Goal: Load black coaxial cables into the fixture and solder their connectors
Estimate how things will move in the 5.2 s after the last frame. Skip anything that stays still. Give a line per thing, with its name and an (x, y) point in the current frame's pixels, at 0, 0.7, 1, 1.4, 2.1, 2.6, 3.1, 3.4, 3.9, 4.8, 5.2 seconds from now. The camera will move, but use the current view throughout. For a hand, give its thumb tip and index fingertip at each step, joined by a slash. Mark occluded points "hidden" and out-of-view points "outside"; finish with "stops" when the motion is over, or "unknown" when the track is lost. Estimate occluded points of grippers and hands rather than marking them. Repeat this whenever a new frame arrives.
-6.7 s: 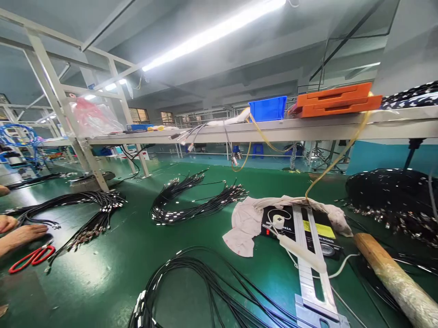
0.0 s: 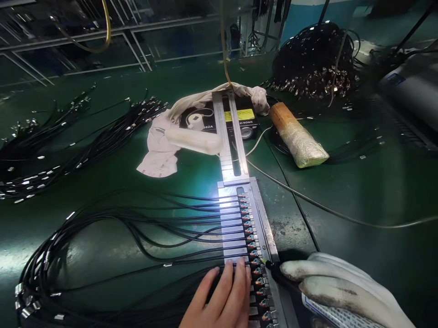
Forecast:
black marker-style pen with white printed label: hidden hidden (312, 302) (311, 299) (312, 298) (316, 305) (314, 302) (315, 297) (321, 327) stops

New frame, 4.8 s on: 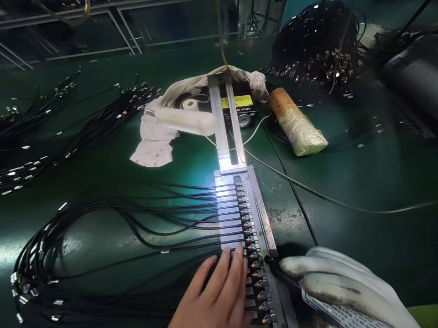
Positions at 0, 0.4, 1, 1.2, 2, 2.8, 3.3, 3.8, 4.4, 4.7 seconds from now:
black marker-style pen with white printed label: (313, 302) (312, 301) (312, 294) (312, 293) (318, 317) (319, 321) (318, 317) (320, 313) outside outside
left hand: (251, 304)/(247, 267) (250, 304)/(247, 264) (249, 299)/(247, 265) (249, 298)/(248, 266) (247, 309)/(250, 276) (250, 311)/(251, 276) (250, 314)/(250, 275) (250, 313)/(251, 276) (254, 326)/(251, 287) (254, 323)/(252, 284)
right hand: (315, 301)/(308, 291) (314, 303)/(305, 288) (311, 302)/(306, 284) (309, 296)/(305, 283) (318, 322)/(310, 299) (322, 319)/(314, 307) outside/(314, 303) (318, 325)/(308, 297) outside/(321, 326) outside/(317, 319)

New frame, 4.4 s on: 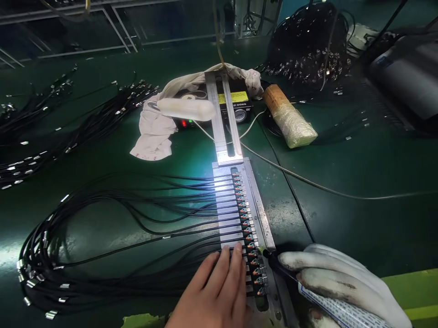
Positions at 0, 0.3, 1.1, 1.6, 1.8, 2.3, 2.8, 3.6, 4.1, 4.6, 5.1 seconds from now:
black marker-style pen with white printed label: (313, 296) (312, 294) (315, 300) (313, 297) (312, 294) (316, 296) (317, 312) (321, 318) (321, 317) (318, 312) (319, 310)
left hand: (250, 297)/(247, 265) (249, 294)/(248, 262) (248, 292)/(247, 262) (248, 291)/(248, 263) (245, 290)/(247, 263) (253, 302)/(247, 264) (245, 305)/(251, 279) (247, 299)/(251, 277) (250, 300)/(252, 274) (249, 297)/(251, 272) (245, 302)/(251, 278)
right hand: (315, 303)/(306, 285) (310, 303)/(303, 280) (316, 304)/(308, 290) (315, 302)/(306, 287) (311, 300)/(301, 281) (318, 308)/(311, 288) (319, 325)/(310, 298) (325, 325)/(315, 303) (325, 324)/(315, 303) (319, 318)/(310, 298) (318, 316)/(311, 293)

